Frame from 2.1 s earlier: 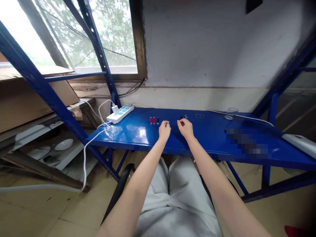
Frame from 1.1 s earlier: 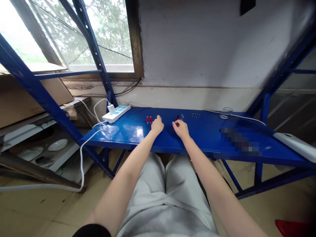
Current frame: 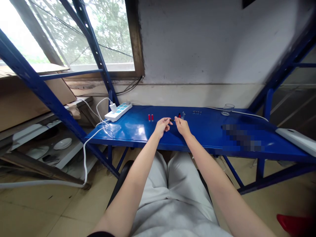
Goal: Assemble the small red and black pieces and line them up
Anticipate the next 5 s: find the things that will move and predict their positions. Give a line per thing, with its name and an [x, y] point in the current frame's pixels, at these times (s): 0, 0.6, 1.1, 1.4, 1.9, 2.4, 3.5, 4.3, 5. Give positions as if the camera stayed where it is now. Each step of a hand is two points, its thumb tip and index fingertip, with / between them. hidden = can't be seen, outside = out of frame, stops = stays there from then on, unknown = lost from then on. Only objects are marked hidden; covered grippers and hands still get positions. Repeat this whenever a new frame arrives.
right hand: [176, 118]/[176, 125] [175, 118]/[175, 124] [175, 118]/[176, 123] [175, 118]/[175, 123] [175, 118]/[174, 123] [175, 118]/[175, 123] [173, 120]/[172, 120] stops

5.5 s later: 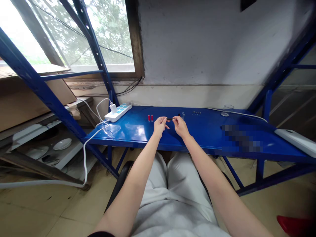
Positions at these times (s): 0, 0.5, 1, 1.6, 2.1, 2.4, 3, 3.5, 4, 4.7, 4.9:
small black piece: [169, 120] [169, 120] [170, 119] [168, 121] [170, 122] [169, 122] [171, 121] [180, 120] stops
clear plastic cap: hidden hidden hidden [170, 119] [169, 117] [169, 118] hidden hidden [182, 120] stops
right hand: [174, 120]/[172, 119] [174, 120]/[172, 119] [175, 119]/[174, 119] [173, 120]/[172, 120] [175, 119]/[173, 119] [170, 123]/[170, 124] [171, 124]/[171, 125] [181, 122]/[181, 124] [179, 121]/[180, 123] [182, 122]/[182, 123] [183, 122]/[184, 122]

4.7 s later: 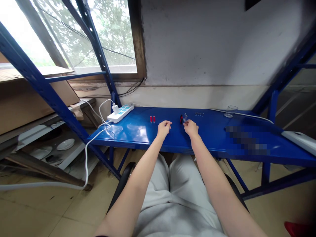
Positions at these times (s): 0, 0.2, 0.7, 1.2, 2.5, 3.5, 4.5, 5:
small red piece: [154, 118] [154, 118] [154, 118] [154, 118] [167, 120] [170, 122] stops
clear plastic cap: [154, 122] [154, 122] [154, 122] [154, 122] [171, 121] [174, 122] [170, 120] hidden
left hand: [169, 123]/[172, 124] [169, 123]/[172, 124] [169, 123]/[172, 124] [168, 124]/[169, 121] [164, 119]/[166, 118] [169, 121]/[169, 121] [168, 120]/[170, 122] [169, 121]/[171, 123]
right hand: [185, 123]/[185, 124] [186, 123]/[186, 123] [185, 123]/[185, 125] [187, 122]/[187, 124] [177, 121]/[177, 124] [175, 122]/[176, 125] [175, 122]/[174, 122] [172, 126]/[170, 126]

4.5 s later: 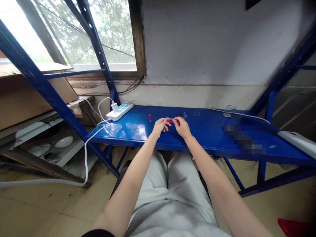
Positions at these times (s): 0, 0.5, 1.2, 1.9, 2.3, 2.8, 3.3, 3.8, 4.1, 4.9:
small red piece: [170, 122] [170, 122] [171, 124] [181, 122] stops
small red piece: [150, 117] [150, 117] [150, 117] [150, 117] [150, 117] [150, 117] [150, 117] [150, 117] [154, 117] [164, 118]
clear plastic cap: [168, 118] hidden hidden hidden hidden [184, 122] stops
clear plastic cap: [150, 120] [150, 120] [150, 120] [150, 120] [150, 120] [150, 120] [150, 120] [150, 120] [155, 120] [167, 120]
left hand: [166, 119]/[168, 121] [167, 120]/[170, 122] [167, 120]/[169, 123] [165, 120]/[168, 121] [166, 121]/[168, 121] [166, 121]/[168, 121] [162, 118]/[163, 120] [145, 108]/[142, 105] [154, 114]/[150, 108] [162, 114]/[165, 118]
right hand: [174, 120]/[173, 121] [170, 125]/[169, 125] [171, 125]/[168, 125] [180, 124]/[182, 126] [180, 124]/[181, 125] [183, 124]/[184, 125] [183, 123]/[185, 127] [182, 122]/[186, 123] [187, 117]/[189, 118] [170, 122]/[171, 123]

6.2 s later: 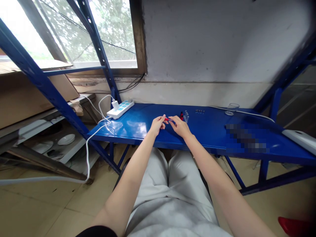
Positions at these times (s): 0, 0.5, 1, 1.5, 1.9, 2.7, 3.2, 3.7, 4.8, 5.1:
small red piece: [167, 119] [168, 118] [165, 116] [181, 121] [181, 121] [180, 120] [179, 120] [160, 114] [165, 118] [165, 119]
clear plastic cap: [170, 120] [171, 120] [171, 117] [188, 122] [187, 123] [187, 122] [187, 122] [169, 109] hidden hidden
left hand: [165, 114]/[167, 119] [170, 119]/[169, 119] [168, 116]/[166, 118] [182, 123]/[181, 123] [183, 123]/[181, 124] [181, 125]/[185, 120] [176, 120]/[178, 119] [157, 115]/[158, 115] [163, 118]/[165, 115] [163, 118]/[164, 116]
right hand: [171, 122]/[168, 118] [171, 122]/[170, 121] [174, 120]/[173, 120] [187, 122]/[187, 123] [186, 123]/[188, 124] [186, 125]/[188, 126] [187, 124]/[188, 126] [169, 114]/[169, 115] [167, 121]/[168, 121] [167, 121]/[168, 121]

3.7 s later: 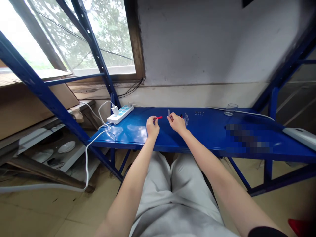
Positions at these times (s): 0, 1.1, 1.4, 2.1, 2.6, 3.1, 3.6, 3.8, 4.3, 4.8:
small red piece: [159, 117] [165, 121] [165, 122] [162, 121] [160, 120] [154, 118] stops
clear plastic cap: [169, 113] hidden hidden hidden hidden [154, 122] stops
left hand: [157, 119]/[158, 118] [163, 122]/[165, 119] [163, 121]/[164, 120] [164, 123]/[163, 124] [163, 122]/[162, 123] [155, 121]/[154, 123] [154, 122]/[153, 122] [154, 122]/[153, 122] [161, 119]/[158, 125] [182, 126]/[184, 117]
right hand: [169, 117]/[169, 118] [167, 125]/[168, 124] [167, 124]/[168, 124] [166, 124]/[166, 123] [165, 125]/[163, 122] [166, 124]/[163, 123] [166, 124]/[163, 123] [166, 124]/[163, 123] [175, 118]/[173, 117] [195, 123]/[192, 121]

